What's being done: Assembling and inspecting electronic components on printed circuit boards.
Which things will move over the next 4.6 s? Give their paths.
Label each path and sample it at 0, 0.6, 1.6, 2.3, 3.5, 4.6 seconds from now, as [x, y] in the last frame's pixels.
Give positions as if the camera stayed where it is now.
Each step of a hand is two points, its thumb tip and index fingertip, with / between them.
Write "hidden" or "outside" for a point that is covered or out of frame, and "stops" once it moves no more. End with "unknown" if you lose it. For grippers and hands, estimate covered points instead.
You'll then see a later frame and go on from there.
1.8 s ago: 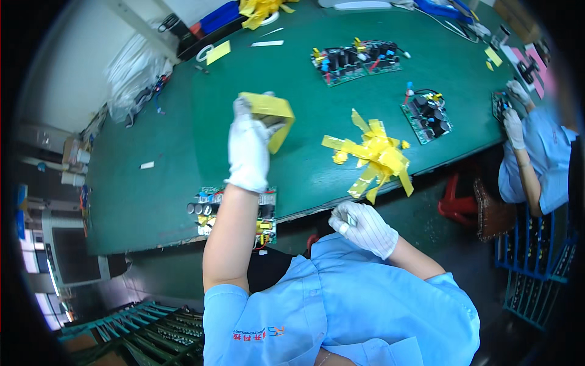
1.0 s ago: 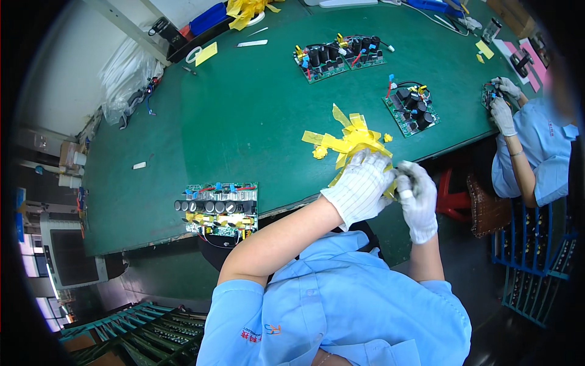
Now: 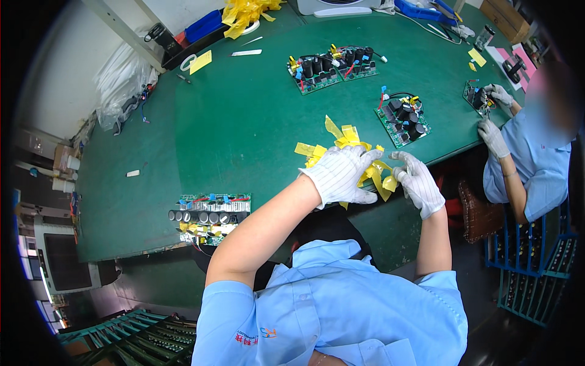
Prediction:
green circuit board with black capacitors and cable: [191, 219] [191, 219] [193, 217] [207, 202] [208, 198] [220, 192]
green circuit board with black capacitors and cable: [230, 215] [230, 215] [223, 222] [155, 259] [173, 231] [194, 215]
strip of yellow tape: [386, 178] [386, 155] hidden hidden hidden hidden
left hand: [368, 197]/[376, 153] [349, 152]/[347, 140] [245, 210]/[222, 199] [149, 242]/[150, 225] [182, 189]/[178, 193] [183, 176]/[180, 191]
right hand: [397, 176]/[393, 163] [413, 144]/[418, 136] [285, 217]/[282, 211] [188, 192]/[183, 132] [193, 190]/[201, 182] [188, 177]/[200, 173]

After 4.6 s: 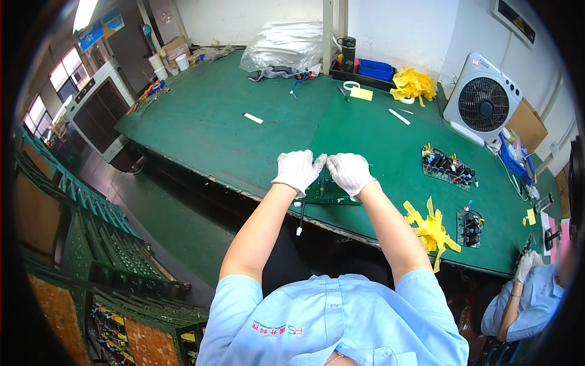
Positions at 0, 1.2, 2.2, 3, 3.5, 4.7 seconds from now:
green circuit board with black capacitors and cable: [340, 190] [336, 190] [338, 182] [343, 207] [341, 218] [342, 214]
green circuit board with black capacitors and cable: [309, 189] [295, 188] [277, 171] stops
small blade with white wrapped handle: hidden [378, 187] [375, 180] [370, 211] [364, 219] [355, 221]
left hand: [324, 157]/[306, 164] [300, 145]/[286, 159] [315, 180]/[311, 177] [352, 183]/[354, 180] [357, 193]/[357, 192] [353, 188]/[356, 187]
right hand: [328, 161]/[333, 166] [333, 150]/[337, 158] [373, 184]/[380, 177] [370, 215]/[371, 210] [365, 224]/[368, 217] [357, 225]/[357, 222]

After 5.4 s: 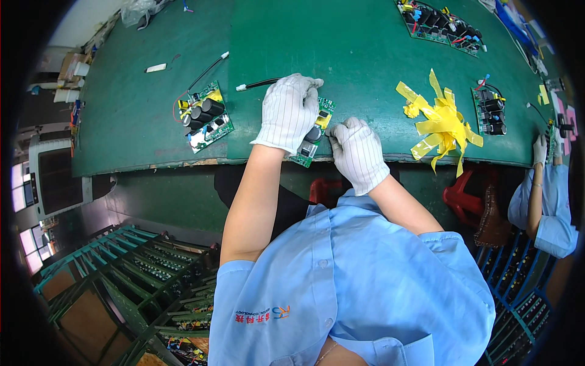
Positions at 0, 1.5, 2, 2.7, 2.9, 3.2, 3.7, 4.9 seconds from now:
small blade with white wrapped handle: [331, 136] [327, 124] [325, 115] [329, 136] [328, 134] [330, 131] [320, 117] [324, 109]
left hand: [312, 90]/[317, 85] [310, 85]/[314, 79] [308, 84]/[311, 79] [306, 76]/[310, 78] [306, 76]/[309, 78] [303, 73]/[309, 77] [274, 80]/[295, 65] [259, 78]/[269, 57]
right hand: [334, 139]/[336, 135] [344, 137]/[325, 118] [341, 129]/[323, 108] [335, 126]/[319, 119] [331, 123]/[322, 119] [331, 123]/[327, 116] [325, 118]/[319, 116] [334, 109]/[326, 101]

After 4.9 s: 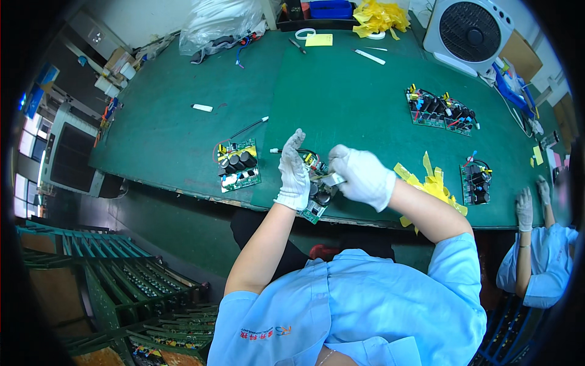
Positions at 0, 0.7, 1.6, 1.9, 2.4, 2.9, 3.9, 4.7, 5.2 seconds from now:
green circuit board with black capacitors and cable: [315, 190] [319, 191] [317, 189] [302, 177] [302, 188] [296, 183] [301, 182] stops
small blade with white wrapped handle: [332, 179] [438, 216] [427, 221] [386, 207] [338, 198] [337, 201] [336, 208] [379, 213] [384, 211]
left hand: [289, 147]/[298, 131] [328, 188]/[327, 171] [318, 203]/[324, 185] [281, 164]/[294, 161] [286, 176]/[309, 169] [268, 173]/[290, 164] [271, 174]/[293, 169] stops
right hand: [340, 180]/[335, 173] [437, 215]/[440, 202] [421, 224]/[436, 197] [380, 213]/[389, 195] [341, 201]/[342, 189] [337, 227]/[342, 208] [338, 213]/[337, 189] [374, 209]/[368, 200] [410, 185]/[411, 177]

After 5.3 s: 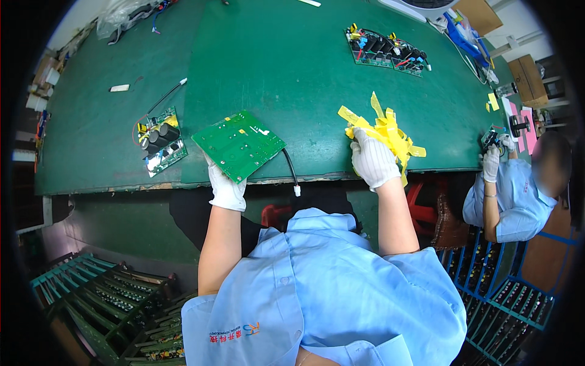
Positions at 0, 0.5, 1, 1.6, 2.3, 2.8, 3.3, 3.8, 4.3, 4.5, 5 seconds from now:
green circuit board with black capacitors and cable: [239, 145] [241, 154] [240, 155] [242, 157] [244, 161] [247, 160] [244, 160] [246, 161] [247, 162] [246, 163] [239, 164]
small blade with white wrapped handle: [336, 163] [343, 160] [280, 174] [263, 160] [274, 151] [271, 155] [268, 153] [265, 150] [263, 148] [254, 145] [252, 147]
right hand: [354, 144]/[357, 137] [358, 156]/[326, 142] [280, 173]/[277, 160] [263, 160]/[261, 150] [267, 149]/[261, 132] [267, 152]/[259, 139] [342, 125]/[339, 113] [356, 138]/[358, 129] [259, 143]/[259, 133] [252, 143]/[251, 135] [250, 142]/[248, 132]

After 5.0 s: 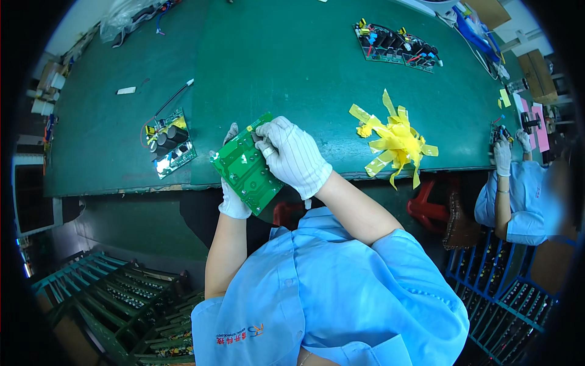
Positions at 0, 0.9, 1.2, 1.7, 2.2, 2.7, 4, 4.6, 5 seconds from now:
green circuit board with black capacitors and cable: [250, 165] [254, 166] [254, 167] [253, 164] [249, 160] [206, 141] [277, 149] [427, 99] [451, 121]
small blade with white wrapped handle: [263, 148] [266, 148] [271, 143] [358, 134] [347, 171] [331, 159] hidden hidden hidden
left hand: [213, 150]/[237, 128] [214, 149]/[237, 128] [214, 149]/[239, 127] [210, 153]/[235, 130] [213, 159]/[233, 141] [187, 155]/[182, 121] [250, 159]/[246, 162] [243, 153]/[238, 167] [193, 145]/[192, 141]
right hand: [261, 143]/[258, 133] [263, 142]/[253, 127] [265, 136]/[255, 123] [353, 125]/[350, 111] [345, 165]/[344, 145] [334, 165]/[332, 147] [296, 147]/[297, 127] [441, 115]/[450, 105] [460, 132]/[460, 133]

